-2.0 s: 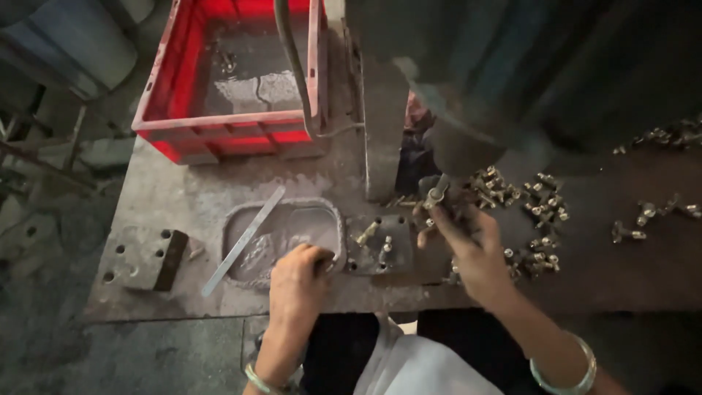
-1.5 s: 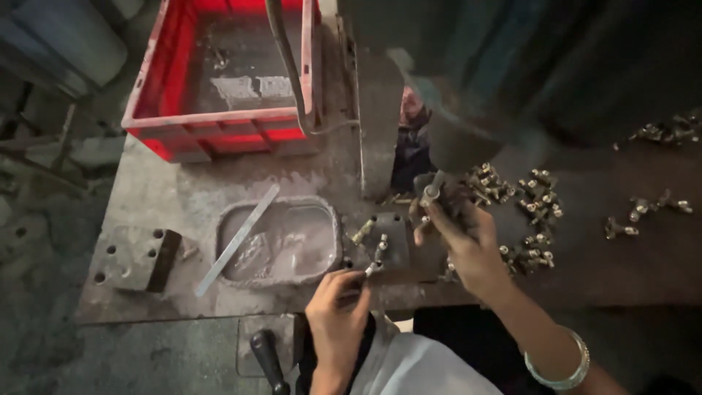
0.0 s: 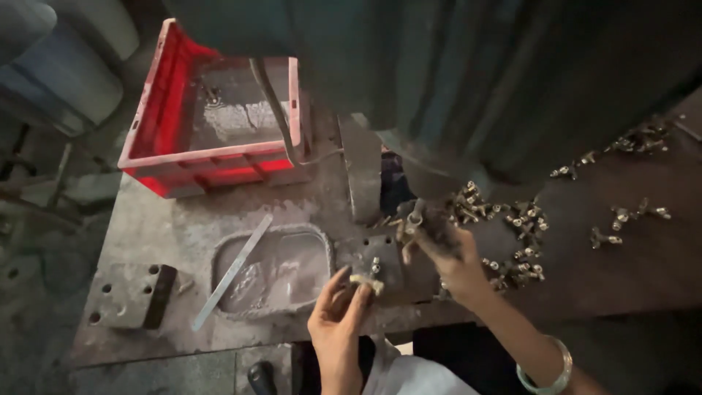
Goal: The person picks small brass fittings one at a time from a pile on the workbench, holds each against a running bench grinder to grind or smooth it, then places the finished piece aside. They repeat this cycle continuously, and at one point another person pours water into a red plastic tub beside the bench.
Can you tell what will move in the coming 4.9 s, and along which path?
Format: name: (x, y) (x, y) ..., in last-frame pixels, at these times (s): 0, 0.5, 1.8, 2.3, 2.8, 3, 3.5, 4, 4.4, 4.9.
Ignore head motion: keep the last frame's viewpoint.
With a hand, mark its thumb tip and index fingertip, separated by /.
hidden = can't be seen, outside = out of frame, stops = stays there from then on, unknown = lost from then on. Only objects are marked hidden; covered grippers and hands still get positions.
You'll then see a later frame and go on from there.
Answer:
brass valve fitting: (414, 221) (403, 265) (352, 255) stops
brass valve fitting: (375, 267) (375, 267) (417, 221) (422, 210) (417, 211) (422, 209) (435, 208) (424, 216) (417, 218) (413, 220)
brass valve fitting: hidden hidden hidden hidden (457, 295) (473, 292) (403, 266) (379, 265) stops
small brass valve plug: hidden hidden hidden hidden hidden hidden (460, 249) (382, 269) (306, 288) (332, 288)
left hand: (363, 292)/(349, 270) (362, 264)/(372, 239) (423, 246)/(406, 211) (398, 255)/(397, 243) (432, 298)/(432, 284) (438, 301)/(443, 288) (378, 287)/(383, 258) (443, 278)/(435, 263) (309, 297)/(313, 281) (321, 301)/(323, 290)
right hand: (418, 229)/(408, 224) (413, 270)/(406, 248) (437, 248)/(438, 234) (419, 217)/(413, 212) (386, 230)/(396, 227) (392, 241)/(391, 227) (394, 236)/(396, 221) (382, 205)/(395, 228) (393, 202)/(407, 225) (387, 204)/(390, 221)

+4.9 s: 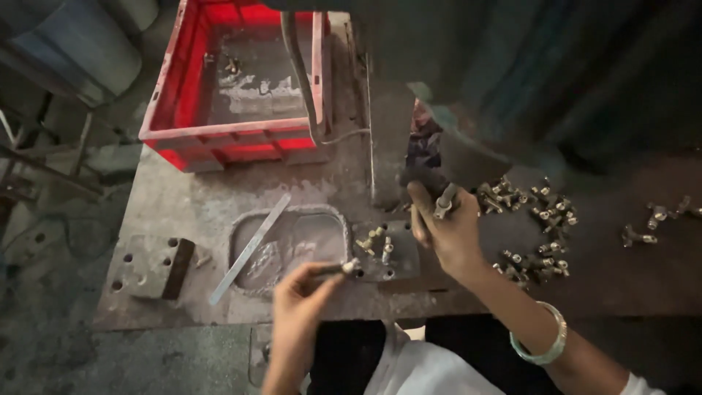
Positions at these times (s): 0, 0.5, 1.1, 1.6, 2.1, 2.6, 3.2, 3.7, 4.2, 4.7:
brass valve fitting: (369, 241) (369, 241) (379, 252) (388, 262) hidden hidden hidden hidden hidden hidden
brass valve fitting: (444, 203) (442, 204) (446, 196) (446, 205) (438, 232) (374, 233) stops
brass valve fitting: (387, 249) (387, 249) (387, 249) (387, 249) (387, 249) (387, 249) (456, 199) (451, 197) (452, 209) (451, 206)
small brass valve plug: (350, 267) (383, 260) hidden hidden hidden hidden hidden hidden hidden hidden
left hand: (336, 279)/(338, 268) (384, 274)/(379, 262) (375, 246)/(379, 231) (382, 272)/(369, 250) (386, 246)/(387, 224) (324, 248)/(330, 233) (447, 220)/(446, 193) (416, 213)/(412, 194) (507, 277)/(513, 251) (511, 254)/(503, 230)
right hand: (412, 186)/(414, 205) (409, 187)/(412, 202) (407, 188)/(409, 201) (412, 189)/(415, 215) (419, 234)/(419, 227) (440, 282)/(427, 262) (450, 228)/(444, 210) (444, 225)/(440, 215) (441, 219)/(430, 214) (435, 213)/(442, 209)

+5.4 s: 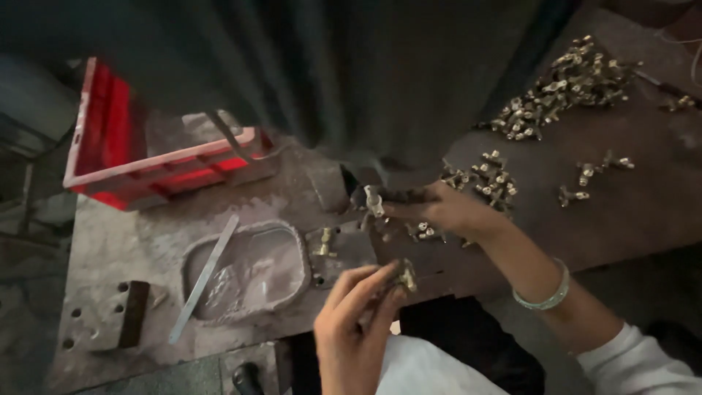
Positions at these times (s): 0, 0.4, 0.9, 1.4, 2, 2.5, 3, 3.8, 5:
brass valve fitting: (325, 244) (325, 244) (325, 244) (325, 244) (325, 244) (323, 241) (339, 274) hidden hidden
brass valve fitting: (373, 201) (375, 205) (366, 211) (375, 207) (373, 210) (374, 207) (374, 210) (320, 243) (320, 243)
brass valve fitting: (405, 276) (353, 265) (339, 268) (339, 268) (339, 268) (339, 268) (339, 268) (339, 268) (366, 201)
small brass valve plug: hidden (408, 251) (354, 267) (292, 285) (331, 291) hidden hidden hidden hidden
left hand: (396, 294)/(391, 270) (349, 288)/(350, 252) (406, 286)/(409, 266) (289, 293)/(295, 283) (340, 306)/(331, 297) (327, 250)/(309, 238) (331, 281)/(316, 263) (355, 294)/(349, 277) (446, 248)/(453, 230)
right hand: (386, 211)/(377, 204) (382, 216)/(371, 218) (375, 228)/(366, 220) (378, 224)/(369, 214) (377, 223)/(367, 217) (375, 220)/(366, 211) (375, 221)/(366, 217) (380, 319)/(374, 305) (379, 217)/(373, 217)

